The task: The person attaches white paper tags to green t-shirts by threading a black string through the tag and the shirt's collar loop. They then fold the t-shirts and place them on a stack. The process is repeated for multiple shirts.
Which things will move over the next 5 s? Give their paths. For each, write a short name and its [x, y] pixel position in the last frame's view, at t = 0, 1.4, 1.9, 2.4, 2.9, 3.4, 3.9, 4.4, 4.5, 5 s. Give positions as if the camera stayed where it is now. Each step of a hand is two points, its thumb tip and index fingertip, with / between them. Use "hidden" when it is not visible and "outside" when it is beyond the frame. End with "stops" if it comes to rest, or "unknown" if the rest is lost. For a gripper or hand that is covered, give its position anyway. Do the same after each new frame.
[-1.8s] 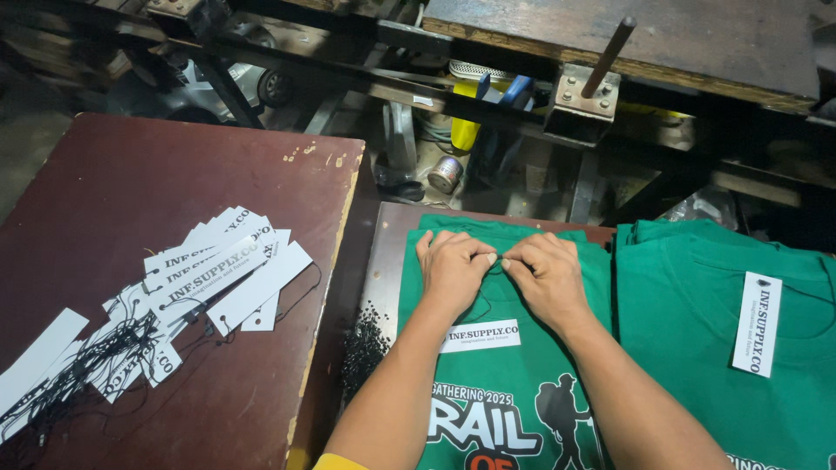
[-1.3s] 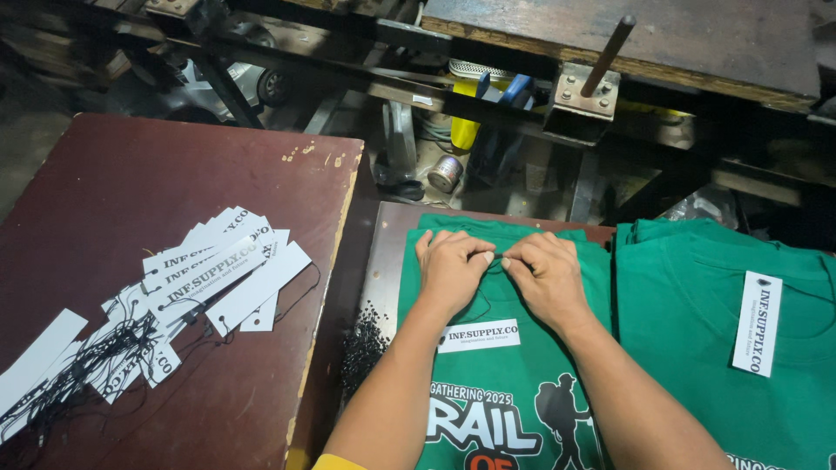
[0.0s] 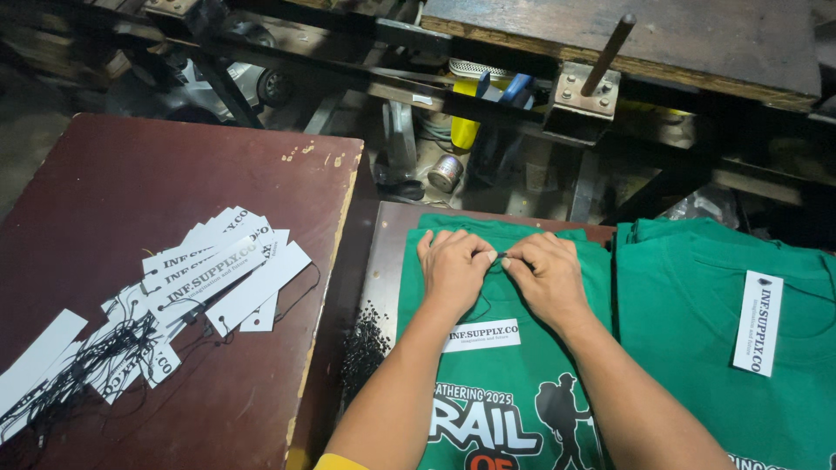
white paper tag with black string: [481, 336] [484, 321] [497, 319] [498, 307] [501, 304] [468, 261] stops
left hand: [487, 255]/[490, 254] [481, 242]/[486, 236] [488, 253]/[491, 247] [501, 242]/[497, 236] [504, 247]/[493, 235] [503, 328]/[508, 295] outside/[559, 449] [499, 407]/[498, 420] [516, 434]/[515, 409] [511, 445]/[519, 402]
right hand: [504, 258]/[508, 262] [520, 249]/[523, 254] [594, 243]/[594, 245] [644, 273]/[647, 280] [650, 273]/[653, 281] [678, 275]/[683, 280] [675, 303]/[676, 299] [639, 357]/[630, 349] [637, 360]/[627, 348] [639, 375]/[630, 357]

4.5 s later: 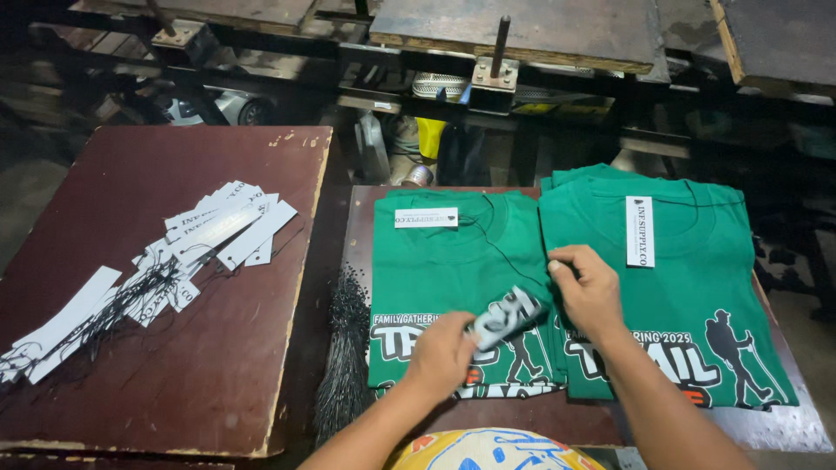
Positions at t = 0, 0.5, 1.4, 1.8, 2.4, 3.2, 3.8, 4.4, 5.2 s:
white paper tag with black string: [426, 218] [426, 218] [426, 218] [426, 218] [443, 190] [621, 188] stops
folded green printed t-shirt: [460, 285] [457, 282] [458, 287] [458, 288] [501, 251] [678, 281] [671, 289] [665, 281] [665, 281]
left hand: [473, 335]/[473, 320] [465, 332]/[472, 307] [483, 379]/[496, 336] [458, 389]/[462, 334] [461, 328]/[475, 314] [663, 372]/[669, 359] [631, 251]/[625, 205] [595, 257]/[580, 208] [228, 217]/[214, 214]
right hand: [557, 264]/[551, 259] [555, 269]/[549, 260] [520, 232]/[530, 206] [499, 244]/[506, 206] [535, 194]/[534, 143] [737, 239]/[745, 205] [722, 251]/[726, 204] [700, 229]/[697, 211] [336, 231]/[321, 212]

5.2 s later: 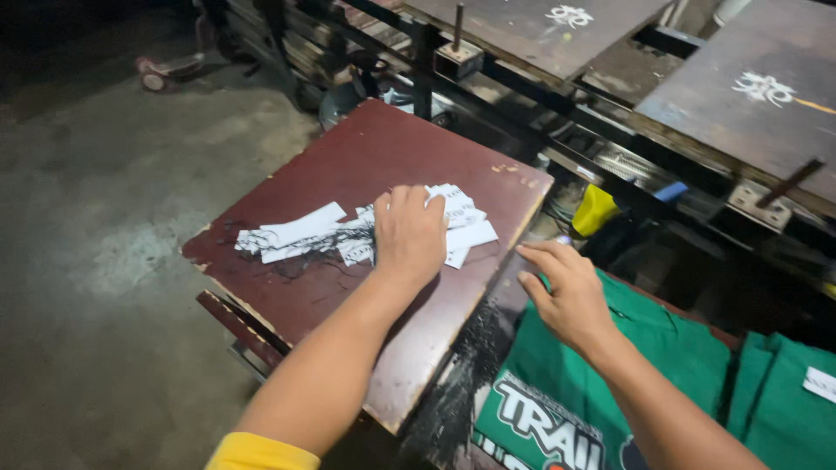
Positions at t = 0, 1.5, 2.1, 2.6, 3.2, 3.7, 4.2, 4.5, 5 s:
white paper tag with black string: hidden [446, 192] [602, 295] [582, 369] [582, 363] [557, 339] [545, 348] stops
left hand: [445, 217]/[437, 210] [410, 196]/[416, 182] [553, 275]/[567, 266] [580, 345]/[582, 332] [587, 380]/[574, 345] [577, 357]/[572, 331] [629, 392]/[635, 391] stops
right hand: [519, 274]/[517, 251] [476, 191]/[473, 191] [635, 285]/[628, 273] [600, 381]/[593, 362] [638, 397]/[630, 394] [643, 408]/[642, 402] [629, 402]/[634, 395] [634, 400]/[636, 387] [630, 401]/[637, 382]

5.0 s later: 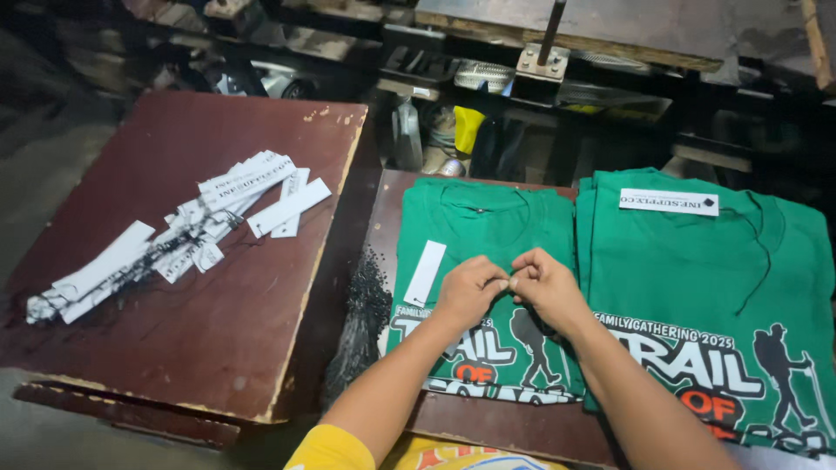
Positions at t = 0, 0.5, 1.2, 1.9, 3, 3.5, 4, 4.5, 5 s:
left hand: [507, 281]/[507, 280] [494, 263]/[494, 264] [461, 205]/[463, 206] [468, 208]/[467, 209] stops
right hand: [513, 285]/[515, 267] [511, 282]/[508, 269] [484, 211]/[493, 212] [485, 212]/[489, 208] [485, 211]/[493, 211] [486, 217]/[487, 208] [487, 214]/[493, 213] [486, 213]/[491, 212] [483, 216]/[485, 208]

